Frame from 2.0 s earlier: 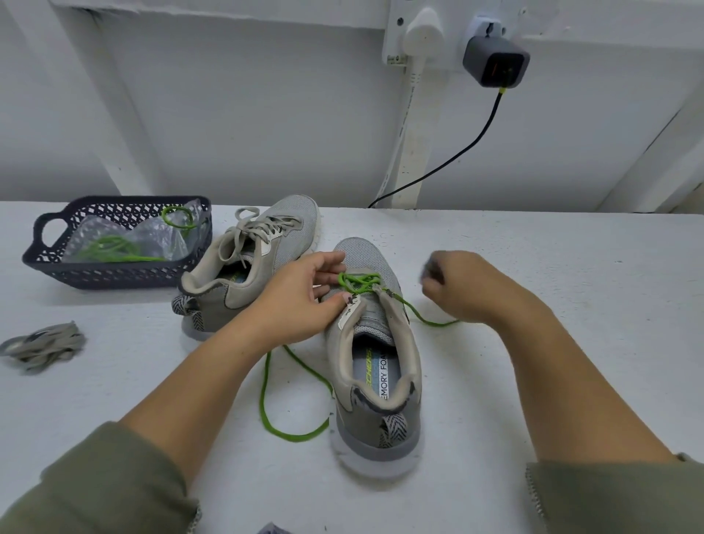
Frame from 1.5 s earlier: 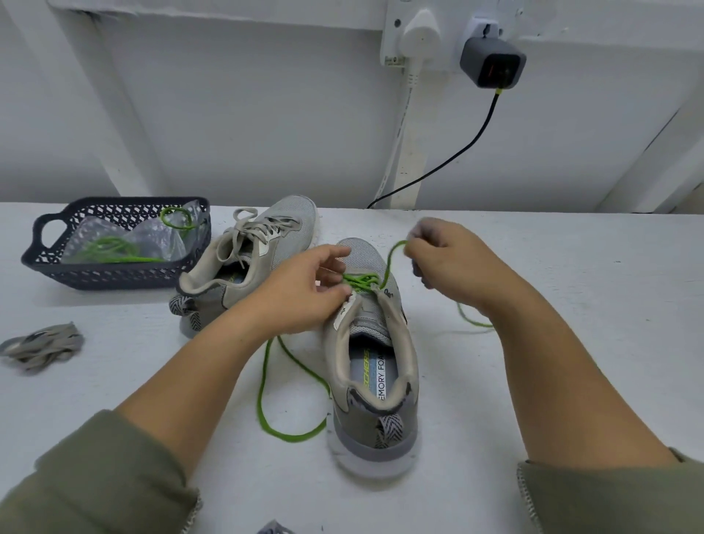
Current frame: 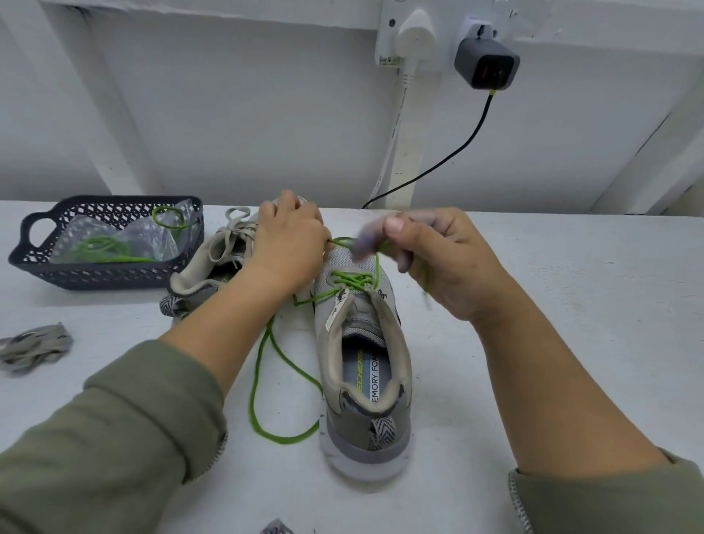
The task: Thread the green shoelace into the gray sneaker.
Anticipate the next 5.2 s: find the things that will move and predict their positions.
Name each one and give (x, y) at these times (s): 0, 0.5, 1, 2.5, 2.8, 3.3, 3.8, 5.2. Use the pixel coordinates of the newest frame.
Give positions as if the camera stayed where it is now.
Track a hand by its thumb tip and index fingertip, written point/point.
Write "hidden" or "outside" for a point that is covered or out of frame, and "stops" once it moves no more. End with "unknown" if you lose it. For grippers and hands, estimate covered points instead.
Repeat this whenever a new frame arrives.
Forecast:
left hand: (329, 233)/(327, 230) (372, 309)/(338, 304) (323, 300)/(328, 312) (288, 297)/(292, 297) (311, 297)/(302, 282) (313, 299)/(311, 303) (289, 329)/(283, 334) (284, 300)/(301, 273)
right hand: (381, 223)/(388, 266) (415, 234)/(393, 224) (377, 262)/(368, 260) (365, 294)/(382, 303) (367, 296)/(381, 302) (362, 298)/(379, 304) (361, 299)/(377, 304) (368, 297)/(386, 305)

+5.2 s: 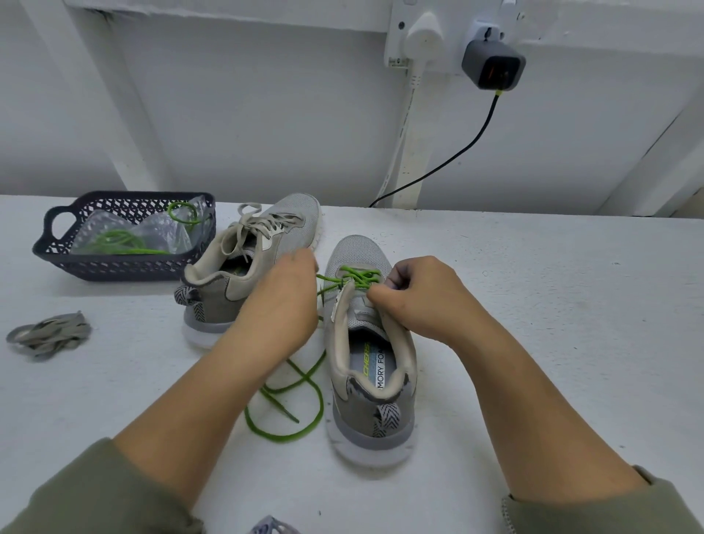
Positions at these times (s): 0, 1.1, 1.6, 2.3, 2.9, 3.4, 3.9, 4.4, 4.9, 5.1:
left hand: (293, 293)/(310, 268) (339, 233)/(346, 260) (342, 230)/(357, 256) (326, 237)/(328, 235) (289, 254)/(255, 249) (355, 242)/(362, 242) (394, 275)/(385, 273) (380, 286)/(373, 291) (392, 287)/(369, 297) (396, 281)/(381, 290)
right hand: (374, 291)/(391, 299) (361, 236)/(355, 227) (366, 229)/(358, 240) (376, 263)/(349, 257) (388, 235)/(385, 264) (370, 266)/(393, 286) (406, 292)/(389, 300) (403, 294)/(387, 300) (396, 291)/(395, 295) (394, 288)/(393, 294)

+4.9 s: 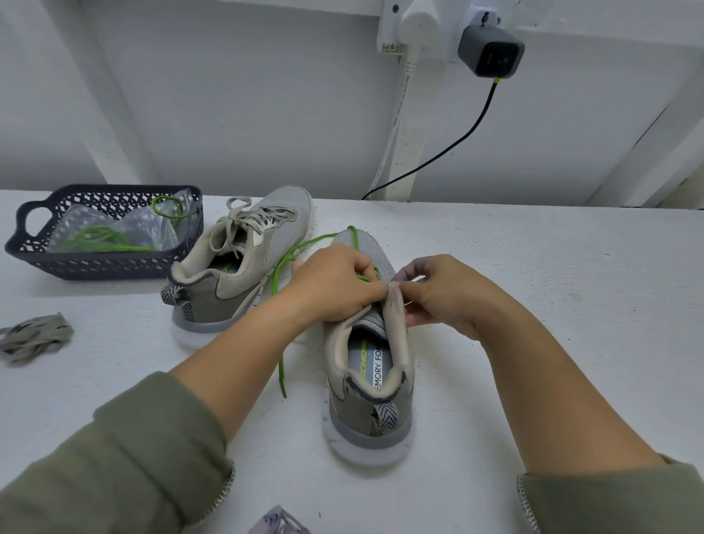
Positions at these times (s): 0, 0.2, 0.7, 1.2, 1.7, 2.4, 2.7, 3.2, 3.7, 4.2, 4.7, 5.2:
left hand: (388, 282)/(365, 293) (392, 276)/(377, 286) (364, 272)/(351, 246) (358, 282)/(346, 245) (364, 285)/(331, 243) (361, 286)/(327, 242) (360, 286)/(330, 245) (357, 284)/(334, 258) (396, 249)/(391, 249) (344, 243)/(334, 249) (374, 233)/(369, 230) (350, 223)/(356, 233)
right hand: (392, 286)/(391, 290) (390, 282)/(390, 289) (390, 283)/(389, 268) (448, 309)/(444, 315) (405, 289)/(398, 291) (436, 293)/(435, 298) (425, 295)/(419, 294) (392, 280)/(392, 288) (379, 209)/(389, 248) (396, 202)/(403, 249) (396, 206)/(404, 252) (411, 192)/(416, 239)

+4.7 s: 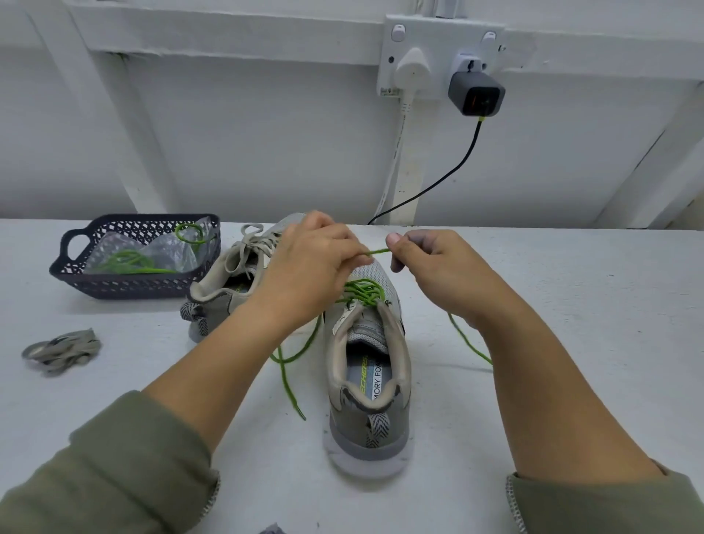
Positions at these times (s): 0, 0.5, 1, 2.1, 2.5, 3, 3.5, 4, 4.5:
green shoelace: (362, 291) (358, 291) (367, 292) (351, 291) (347, 293) (346, 292) (355, 292) stops
left hand: (371, 256)/(368, 253) (351, 247)/(357, 256) (385, 260)/(387, 260) (332, 309)/(337, 326) (329, 310)/(335, 325) (332, 308)/(341, 321) (321, 298)/(326, 304) (318, 311)/(315, 316) (281, 359)/(283, 363)
right hand: (390, 231)/(397, 273) (402, 219)/(406, 261) (390, 230)/(396, 270) (361, 280)/(361, 277) (353, 299)/(354, 297) (354, 297)/(353, 294) (346, 299)/(353, 277) (370, 311)/(390, 310) (374, 312)/(392, 312)

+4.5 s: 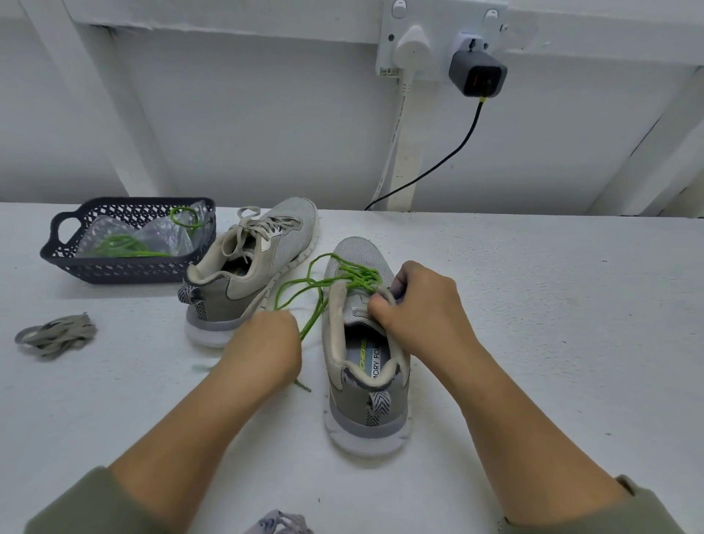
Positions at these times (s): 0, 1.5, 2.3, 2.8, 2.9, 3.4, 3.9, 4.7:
left hand: (280, 343)/(282, 346) (321, 288)/(321, 275) (310, 234)/(329, 243) (334, 265)/(345, 265) (335, 259)/(345, 257) (354, 260)/(359, 249) (266, 230)/(259, 225) (340, 259)/(340, 267)
right hand: (373, 295)/(391, 295) (374, 296)/(392, 299) (374, 297)/(393, 300) (396, 274)/(380, 240) (385, 272)/(362, 242) (378, 231)/(397, 265) (398, 238)/(399, 266) (390, 250)/(376, 245)

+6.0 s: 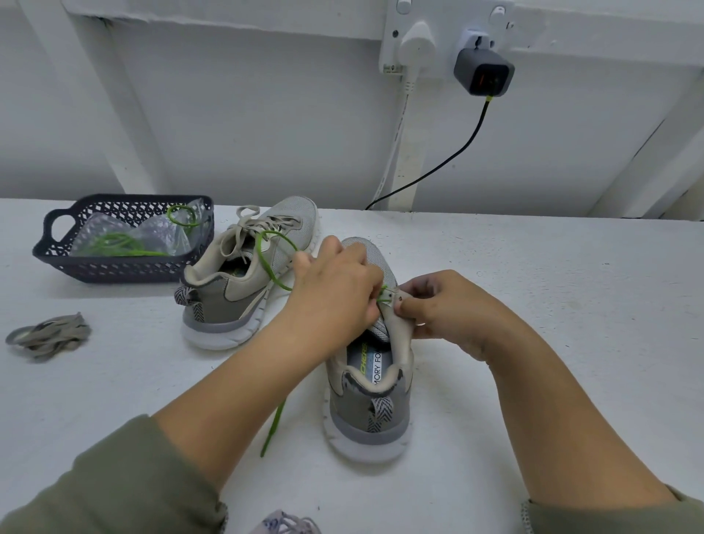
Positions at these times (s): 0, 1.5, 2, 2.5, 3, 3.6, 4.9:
green shoelace: (269, 255) (270, 260) (362, 281) (361, 280) (361, 278) (359, 278) (350, 275)
left hand: (378, 286)/(376, 283) (384, 288)/(380, 286) (369, 289)/(345, 271) (355, 285)/(343, 293) (353, 284)/(339, 295) (348, 283)/(337, 295) (336, 305)/(336, 308)
right hand: (395, 305)/(388, 307) (389, 287)/(381, 305) (456, 329)/(459, 333) (402, 298)/(398, 294) (425, 308)/(422, 302) (444, 315)/(423, 305) (358, 286)/(356, 286)

